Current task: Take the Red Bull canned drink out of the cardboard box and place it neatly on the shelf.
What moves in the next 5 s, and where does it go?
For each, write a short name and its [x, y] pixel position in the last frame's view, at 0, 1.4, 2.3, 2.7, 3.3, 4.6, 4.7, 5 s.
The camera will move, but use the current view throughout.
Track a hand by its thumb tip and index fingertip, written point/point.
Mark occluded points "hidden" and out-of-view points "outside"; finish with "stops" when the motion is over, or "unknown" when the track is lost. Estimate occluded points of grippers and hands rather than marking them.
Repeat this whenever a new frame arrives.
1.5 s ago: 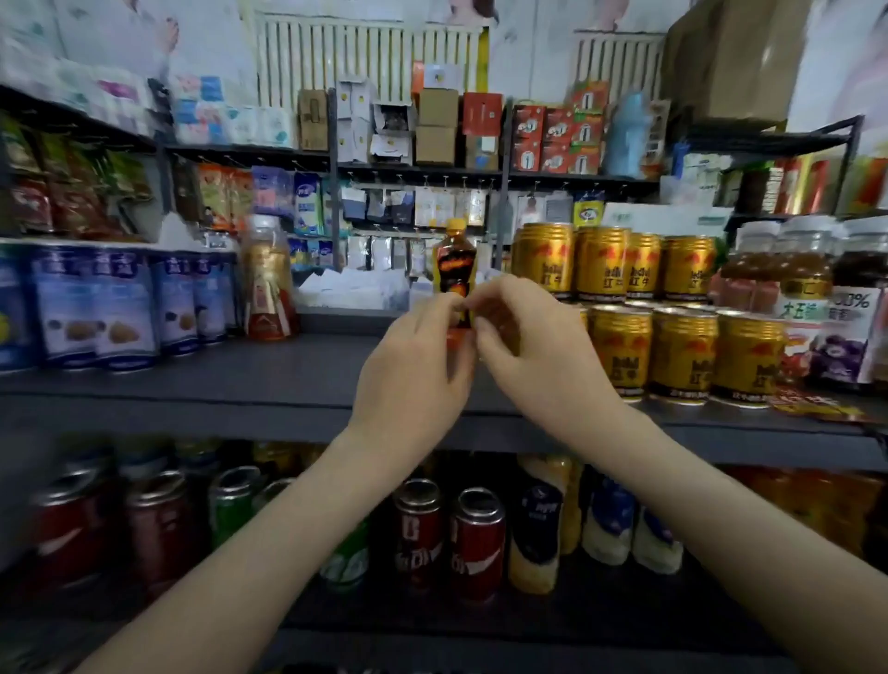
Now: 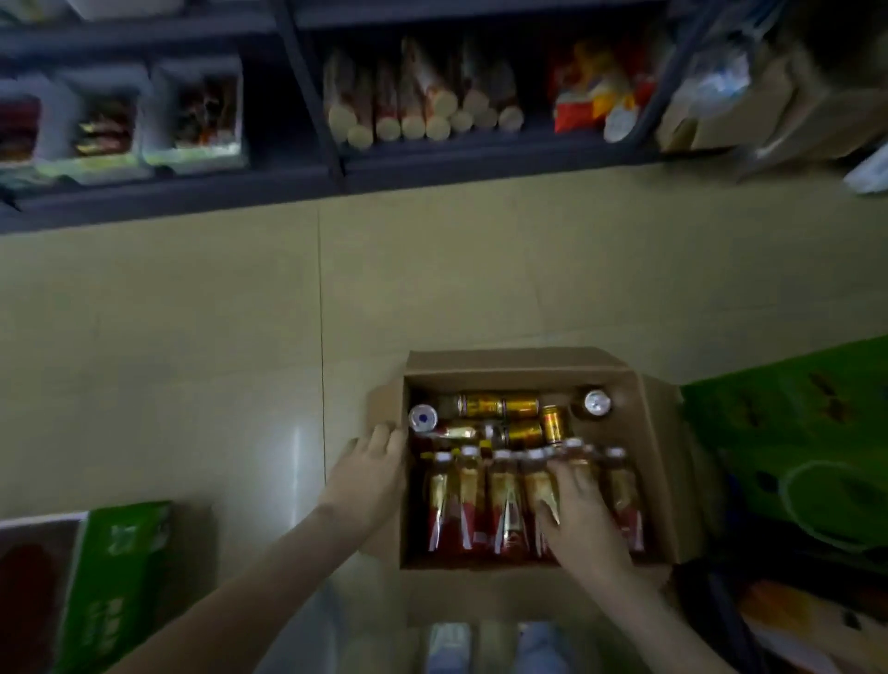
gold Red Bull can: [423, 418] [482, 417] [458, 428] [480, 407] [568, 217] hidden hidden hidden
gold Red Bull can: [520, 406] [520, 406] [515, 406] [539, 420] [704, 273] hidden hidden hidden
left hand: [406, 460]/[411, 421] [496, 405]/[481, 406] [472, 419]/[448, 416] [491, 392]/[487, 404] [710, 91]/[604, 231] unknown
right hand: [538, 497]/[544, 454] [497, 431]/[500, 404] [499, 419]/[524, 393] [537, 439]/[543, 385] [739, 285]/[776, 109] unknown

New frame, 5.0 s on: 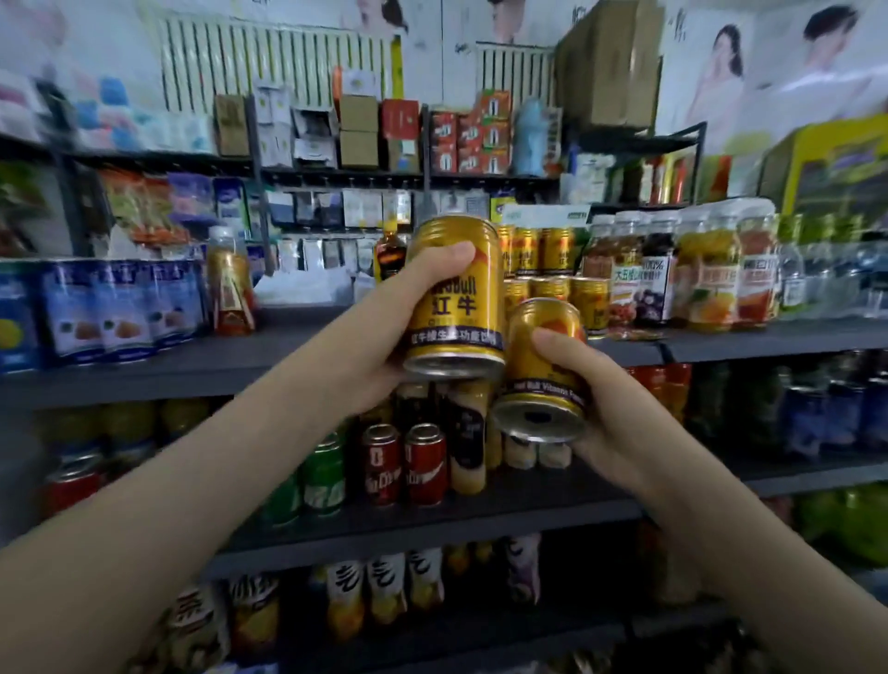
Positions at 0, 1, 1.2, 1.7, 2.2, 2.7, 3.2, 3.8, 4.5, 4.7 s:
gold Red Bull can: [455, 296] [453, 208] [456, 211] [483, 215] [577, 221] [590, 240] [582, 245] [605, 238] hidden hidden
gold Red Bull can: [542, 368] [556, 238] [548, 243] [537, 248] [537, 247] [538, 246] [538, 246] [538, 246] hidden hidden
left hand: [478, 266]/[490, 283] [471, 194]/[463, 192] [471, 196]/[463, 195] [498, 203]/[484, 203] [597, 199]/[575, 206] [485, 235]/[473, 203] [485, 248]/[473, 203] [500, 258]/[483, 232] outside outside
right hand: [531, 338]/[506, 340] [541, 235]/[553, 217] [536, 242]/[544, 216] [531, 243]/[542, 211] [577, 236]/[563, 211] [579, 252]/[578, 233] [569, 254]/[574, 237] [571, 238]/[577, 212] outside outside

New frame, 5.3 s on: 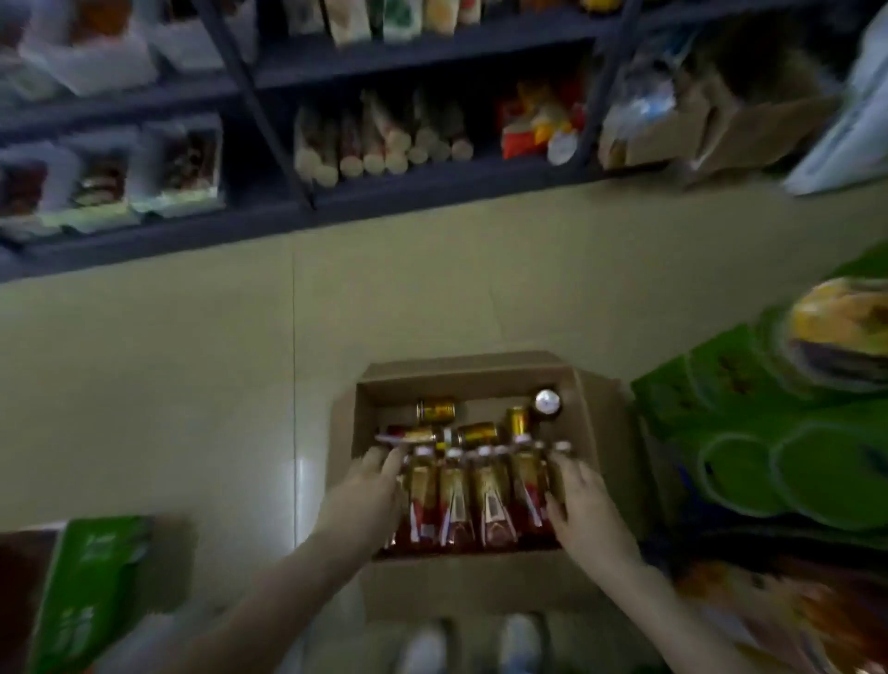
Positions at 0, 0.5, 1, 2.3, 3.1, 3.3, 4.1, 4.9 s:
gold Red Bull can: [477, 434] [477, 434] [471, 437] [456, 424] outside hidden hidden hidden
gold Red Bull can: [519, 422] [519, 422] [519, 422] [486, 414] outside hidden hidden hidden
left hand: [408, 477]/[405, 435] [409, 459]/[424, 435] [426, 427]/[435, 408] [469, 429]/[463, 429] outside/[572, 68] unknown
right hand: [545, 491]/[547, 449] [483, 438]/[478, 422] [481, 454]/[469, 424] [481, 434]/[490, 402] unknown

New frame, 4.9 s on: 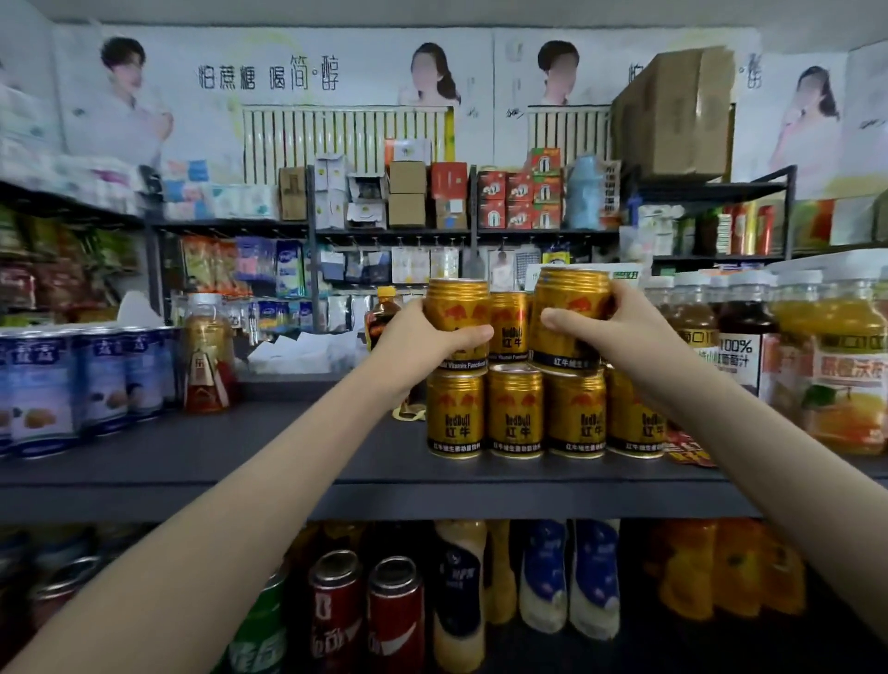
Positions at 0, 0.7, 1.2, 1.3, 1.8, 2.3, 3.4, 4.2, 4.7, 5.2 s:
gold Red Bull can: [570, 320] [528, 327] [516, 327] stops
left hand: [497, 329]/[471, 305] [486, 335]/[442, 308] [485, 345]/[439, 299] [484, 349]/[433, 297] [490, 363]/[430, 294] [154, 612]/[144, 555] unknown
right hand: [537, 313]/[558, 289] [500, 325]/[519, 305] [484, 332]/[509, 306] [487, 336]/[521, 293] [499, 372]/[528, 277] [191, 596]/[189, 545] outside outside outside outside

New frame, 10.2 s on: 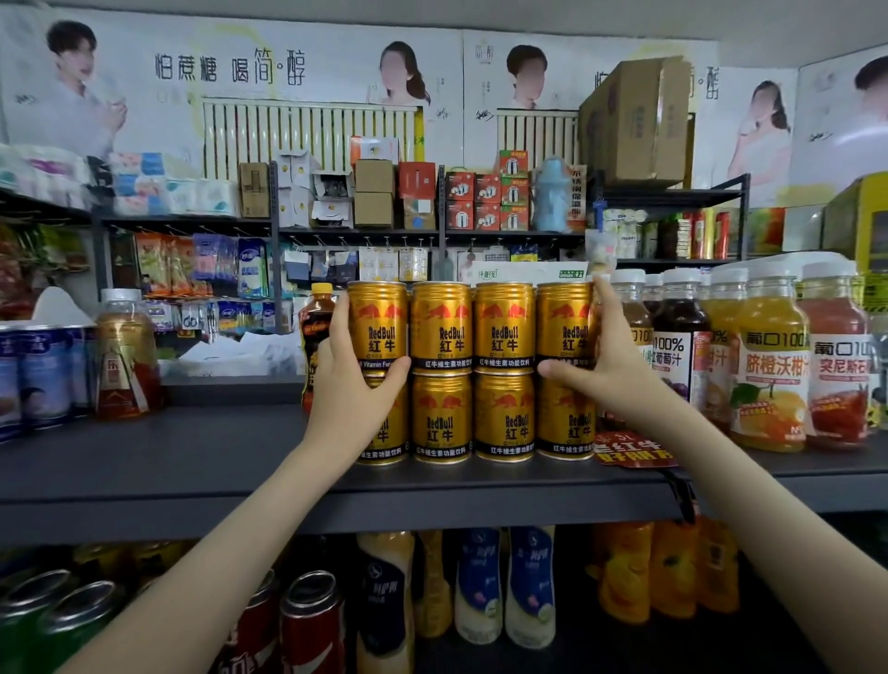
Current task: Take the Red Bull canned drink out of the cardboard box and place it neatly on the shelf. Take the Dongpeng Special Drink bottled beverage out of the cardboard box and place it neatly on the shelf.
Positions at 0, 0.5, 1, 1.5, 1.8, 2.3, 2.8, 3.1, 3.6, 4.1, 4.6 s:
left hand: [408, 354]/[345, 286] [410, 374]/[345, 298] [358, 443]/[333, 379] outside unknown
right hand: [535, 362]/[589, 275] [542, 367]/[592, 282] [421, 499]/[421, 448] outside unknown

